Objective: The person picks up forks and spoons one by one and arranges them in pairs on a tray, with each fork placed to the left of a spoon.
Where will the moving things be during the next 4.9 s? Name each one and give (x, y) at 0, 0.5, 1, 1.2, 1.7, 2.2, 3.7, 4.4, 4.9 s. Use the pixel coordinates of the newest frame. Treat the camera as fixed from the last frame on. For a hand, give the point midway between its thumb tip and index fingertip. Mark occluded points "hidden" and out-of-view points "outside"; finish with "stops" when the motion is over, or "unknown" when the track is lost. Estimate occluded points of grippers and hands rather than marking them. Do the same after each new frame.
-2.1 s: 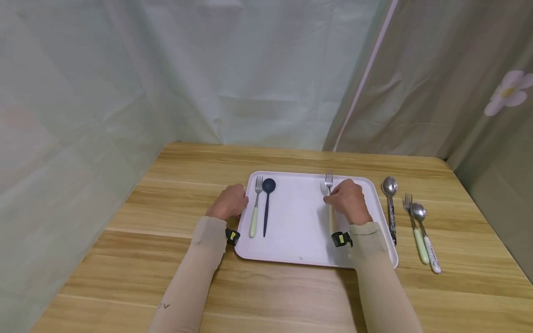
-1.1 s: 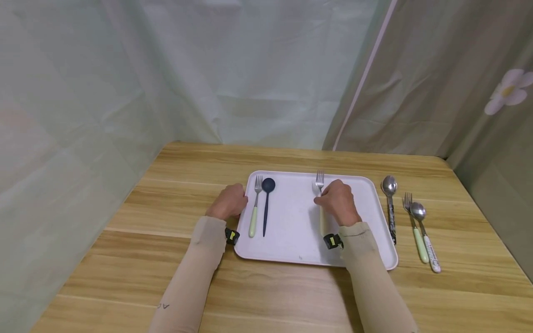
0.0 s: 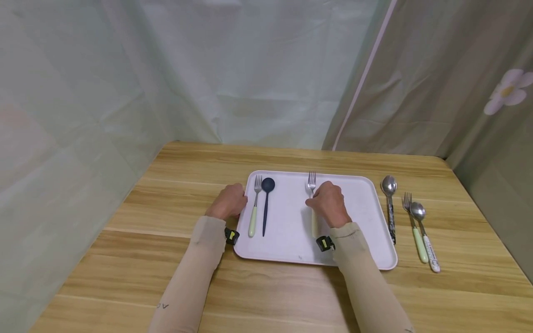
fork with pale yellow handle: (313, 203) (310, 203) (307, 203) (305, 204) (304, 204) (302, 205) stops
right hand: (301, 204) (298, 203) (295, 203) (295, 203) (292, 203) (291, 202) (292, 210) stops

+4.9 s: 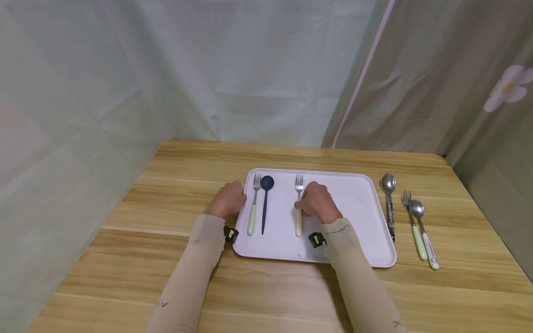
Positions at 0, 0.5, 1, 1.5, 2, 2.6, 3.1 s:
right hand: (290, 207) (292, 207) (295, 200) (303, 197) (314, 194) (327, 193) (340, 192)

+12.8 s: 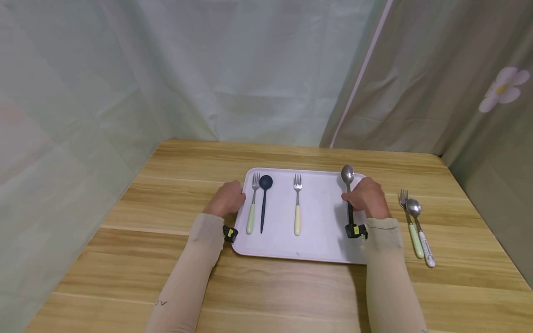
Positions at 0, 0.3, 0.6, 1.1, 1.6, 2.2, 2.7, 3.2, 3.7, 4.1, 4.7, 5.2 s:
large steel spoon with dark patterned handle: (350, 197) (346, 197) (343, 197) (341, 198) (339, 197) (336, 197) (333, 198) (331, 198) (329, 197) (328, 198) (324, 197) (321, 197)
right hand: (339, 201) (335, 201) (333, 201) (331, 200) (329, 201) (326, 201) (324, 201) (322, 201) (319, 201) (317, 200) (314, 200) (311, 200)

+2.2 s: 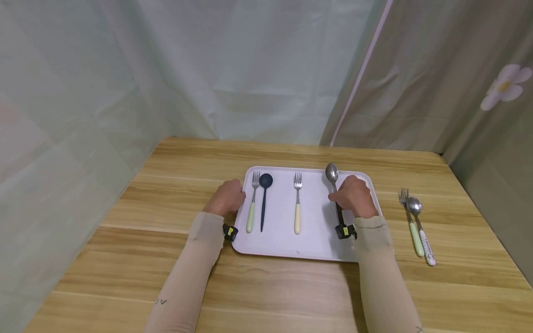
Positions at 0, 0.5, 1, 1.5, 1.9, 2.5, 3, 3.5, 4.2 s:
large steel spoon with dark patterned handle: (336, 196) (333, 196) (332, 197) (329, 196) (328, 196) (324, 196) (321, 196) (318, 196) hidden
right hand: (326, 199) (324, 199) (322, 200) (320, 200) (318, 199) (315, 199) (311, 198) (308, 199) unknown

